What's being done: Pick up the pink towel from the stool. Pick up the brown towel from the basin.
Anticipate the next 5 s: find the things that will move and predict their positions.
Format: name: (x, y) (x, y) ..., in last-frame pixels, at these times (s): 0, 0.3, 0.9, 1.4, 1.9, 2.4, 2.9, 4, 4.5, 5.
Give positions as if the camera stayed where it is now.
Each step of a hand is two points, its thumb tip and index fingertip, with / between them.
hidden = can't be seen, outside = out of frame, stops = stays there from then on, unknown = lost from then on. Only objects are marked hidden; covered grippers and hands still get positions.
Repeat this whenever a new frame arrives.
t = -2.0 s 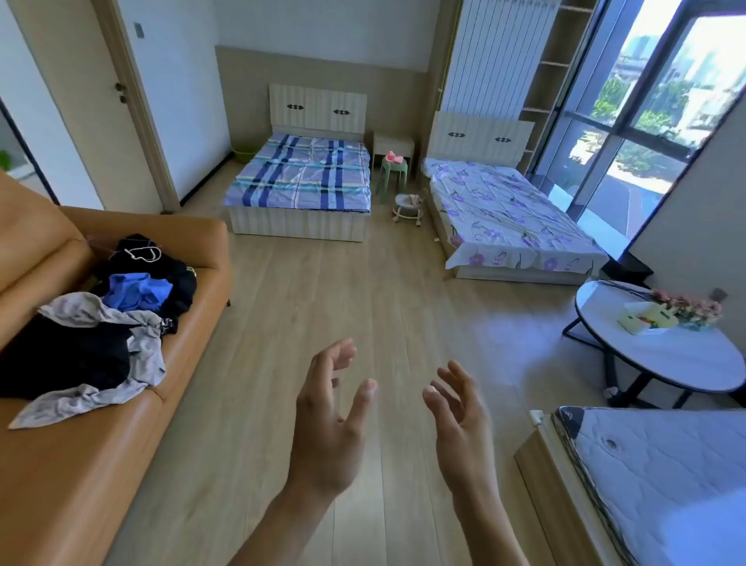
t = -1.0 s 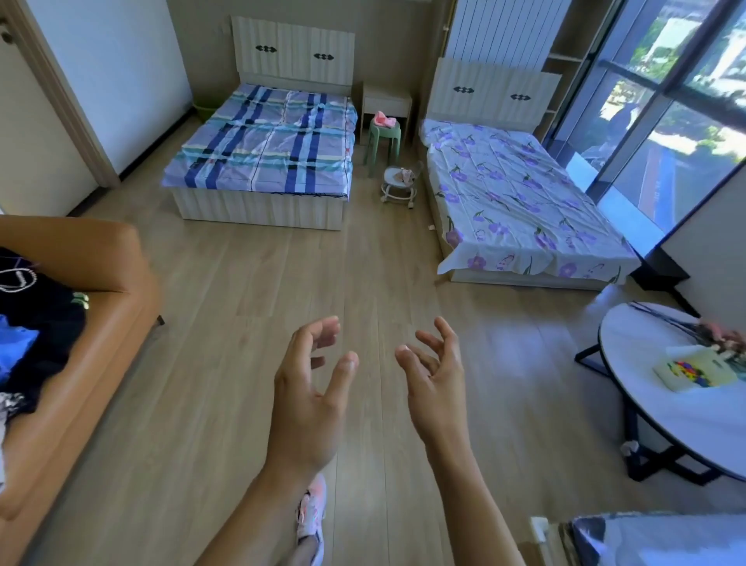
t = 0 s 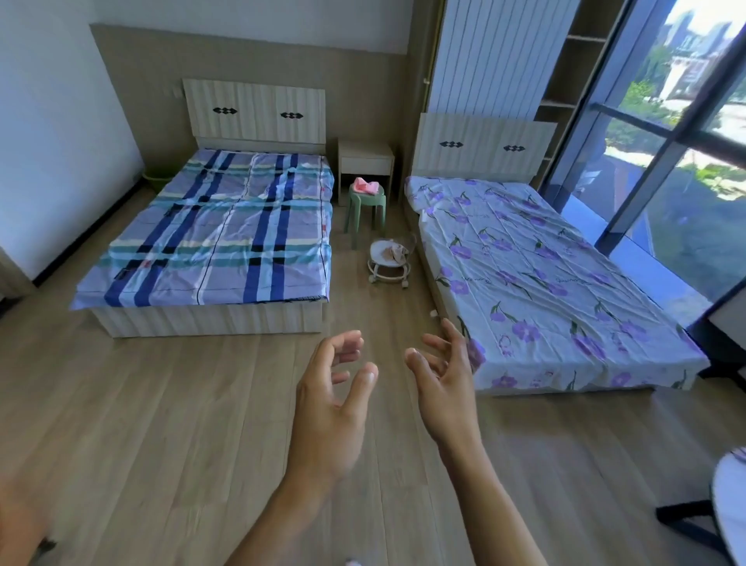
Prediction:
pink towel: (366, 187) (366, 187) (366, 187) (366, 187) (366, 187) (366, 187) (369, 186) (372, 189) (377, 205) (380, 222)
left hand: (371, 363)/(365, 334) (362, 252)/(361, 241) (380, 160)/(381, 157) (386, 127)/(386, 126) (386, 117)/(386, 116) (376, 130)/(376, 133) (366, 178)/(365, 177) (370, 181)/(370, 182) (381, 187)/(383, 184) (382, 207)/(382, 204)
right hand: (411, 349)/(441, 317) (391, 262)/(411, 240) (396, 176)/(410, 168) (403, 137)/(411, 134) (398, 128)/(403, 126) (388, 139)/(393, 138) (382, 167)/(386, 168) (381, 178)/(385, 179) (383, 185)/(383, 183) (392, 234)/(396, 236)

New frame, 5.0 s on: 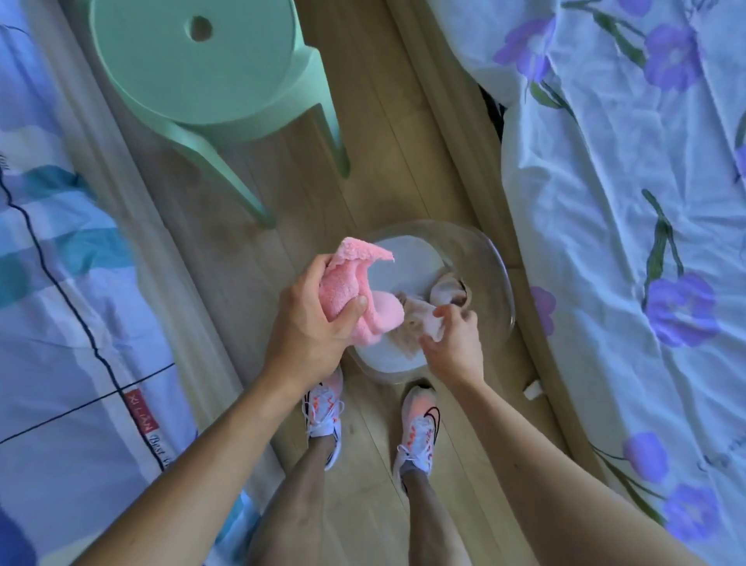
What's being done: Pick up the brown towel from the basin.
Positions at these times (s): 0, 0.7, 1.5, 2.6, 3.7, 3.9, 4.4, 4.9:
pink towel: (354, 292) (350, 314) hidden hidden hidden hidden hidden hidden
left hand: (361, 297)/(352, 275) (363, 323)/(350, 322) unknown
right hand: (426, 335)/(434, 315) (461, 321)/(454, 311) unknown

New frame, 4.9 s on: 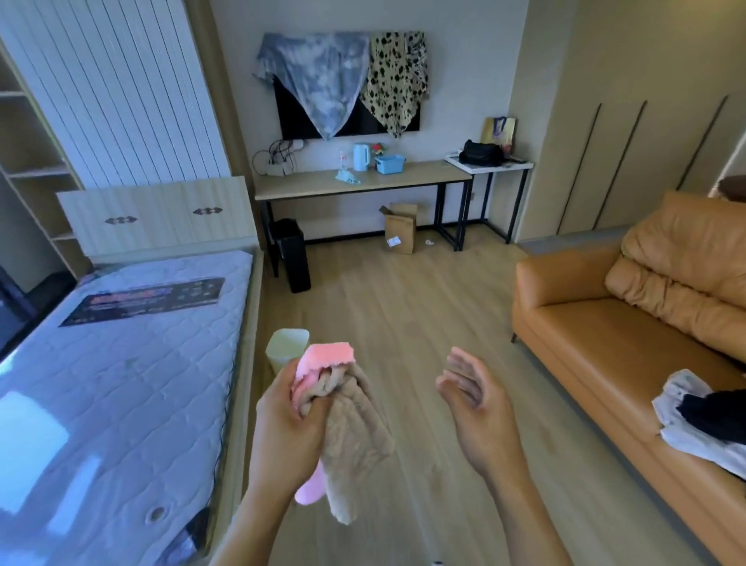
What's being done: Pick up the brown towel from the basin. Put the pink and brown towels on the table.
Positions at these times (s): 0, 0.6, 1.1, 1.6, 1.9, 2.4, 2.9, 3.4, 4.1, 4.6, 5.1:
pink towel: (321, 362) (391, 202) (391, 168) (390, 147) (388, 134) (377, 128) (365, 127) (341, 132) (320, 172) stops
brown towel: (351, 434) (426, 187) (407, 154) (407, 135) (405, 122) (388, 117) (375, 115) (352, 119) (332, 155) (338, 144) (338, 144)
light blue towel: (347, 177) (347, 177) (347, 177) (347, 177) (347, 177) (347, 177) (347, 177) (347, 177) (348, 177) (348, 168) (357, 148)
left hand: (330, 389)/(335, 364) (390, 224)/(391, 212) (390, 187)/(391, 182) (390, 162)/(391, 156) (387, 147)/(388, 142) (377, 140)/(378, 137) (366, 136)/(366, 134) (342, 139)/(341, 138) (331, 177)/(331, 176) (340, 168)/(338, 164) (353, 141)/(351, 144)
right hand: (437, 376)/(449, 347) (439, 220)/(442, 212) (425, 181)/(429, 174) (412, 159)/(413, 155) (406, 143)/(407, 141) (394, 134)/(395, 134) (377, 136)/(377, 136) (357, 144)/(356, 143) (348, 172)/(349, 175) (351, 162)/(352, 164) (355, 138)/(357, 139)

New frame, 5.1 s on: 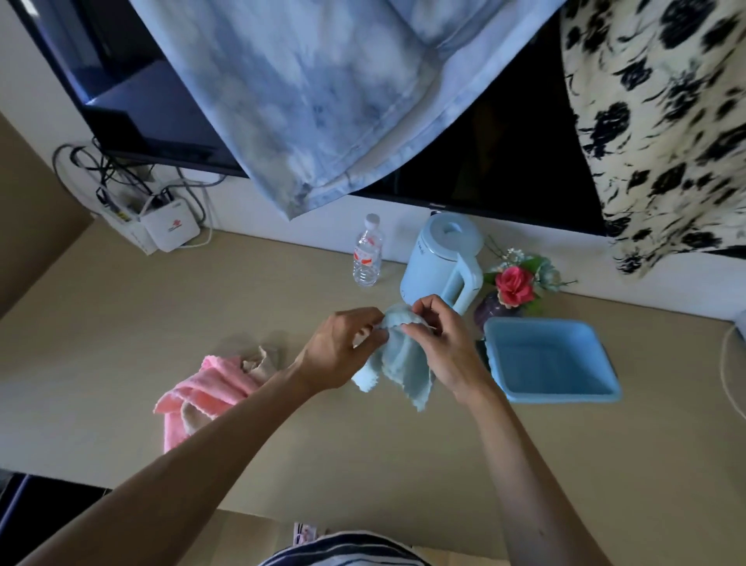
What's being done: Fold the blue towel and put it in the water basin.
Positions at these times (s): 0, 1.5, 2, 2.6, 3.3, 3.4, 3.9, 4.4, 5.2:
light blue towel: (400, 354) (370, 349) (404, 321) (381, 376) (373, 444) (371, 446) (372, 445) (371, 442) (363, 415)
left hand: (383, 328)/(369, 339) (372, 325)/(371, 311) (335, 274)/(337, 270) (306, 406)/(311, 396) (321, 408)/(321, 404) (320, 412)/(322, 401) (319, 421)/(311, 380) (360, 466)/(348, 421) (345, 470)/(358, 451)
right hand: (399, 327)/(411, 323) (471, 315)/(461, 310) (491, 294)/(483, 289) (451, 427)/(447, 427) (438, 426)/(440, 430) (439, 427)/(441, 429) (433, 432)/(444, 421) (373, 470)/(394, 417) (403, 494)/(388, 463)

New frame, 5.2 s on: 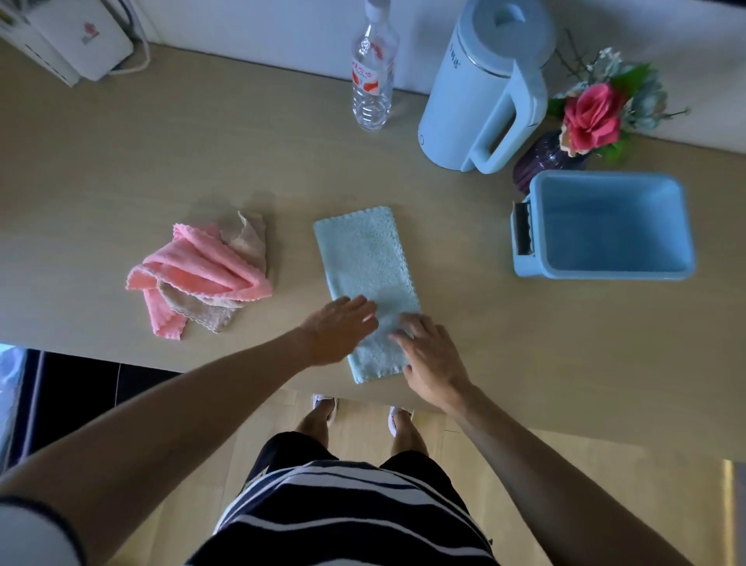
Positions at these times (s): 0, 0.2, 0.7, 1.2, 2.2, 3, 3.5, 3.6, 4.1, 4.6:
light blue towel: (369, 289) (368, 289) (391, 313) (392, 311) (395, 306) (395, 308) (417, 289) (428, 278) (622, 222) (643, 227)
left hand: (350, 345)/(364, 327) (346, 368)/(358, 339) (358, 339)/(352, 341) (364, 326)/(357, 303) (361, 309)/(376, 282) (387, 306)/(392, 258) (405, 302)/(405, 283) (423, 290)/(426, 264) (581, 202)/(550, 161) (615, 249)/(611, 208)
right hand: (412, 368)/(396, 340) (417, 358)/(402, 337) (381, 357)/(389, 341) (422, 293)/(431, 280) (422, 281)/(440, 258) (397, 322)/(433, 292) (433, 334)/(490, 305) (444, 317)/(515, 291) (663, 241)/(730, 188) (672, 245)/(661, 220)

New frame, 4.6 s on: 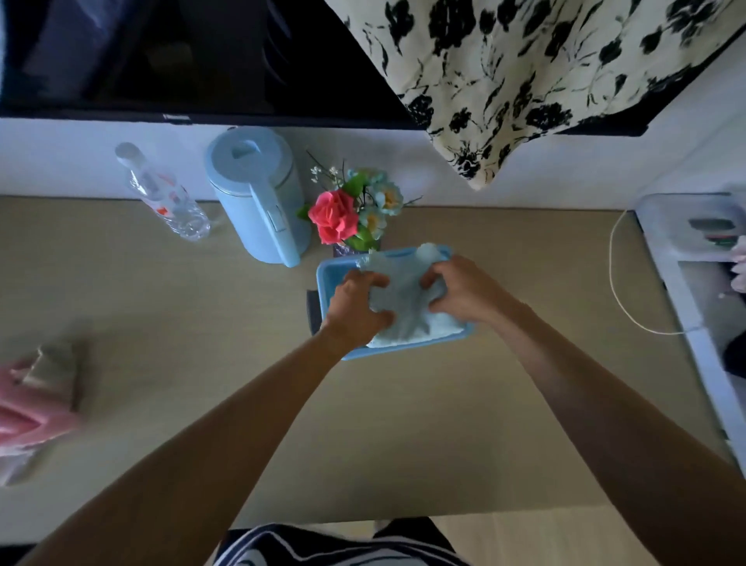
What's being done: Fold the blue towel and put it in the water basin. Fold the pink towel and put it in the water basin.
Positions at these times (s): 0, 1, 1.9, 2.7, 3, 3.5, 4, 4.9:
pink towel: (29, 411) (29, 411) (29, 411) (29, 411) (24, 407) (8, 364) (114, 361) (169, 357)
light blue towel: (407, 299) (401, 309) (394, 312) stops
left hand: (392, 322)/(385, 284) (393, 327)/(386, 302) (398, 309)/(390, 287) (61, 417)/(26, 379) (24, 439)/(21, 414) outside outside (7, 364)/outside
right hand: (433, 311)/(424, 289) (423, 297)/(414, 288) (397, 298)/(409, 276) (121, 402)/(130, 370) (123, 416)/(132, 384) outside outside (136, 289)/(129, 301)

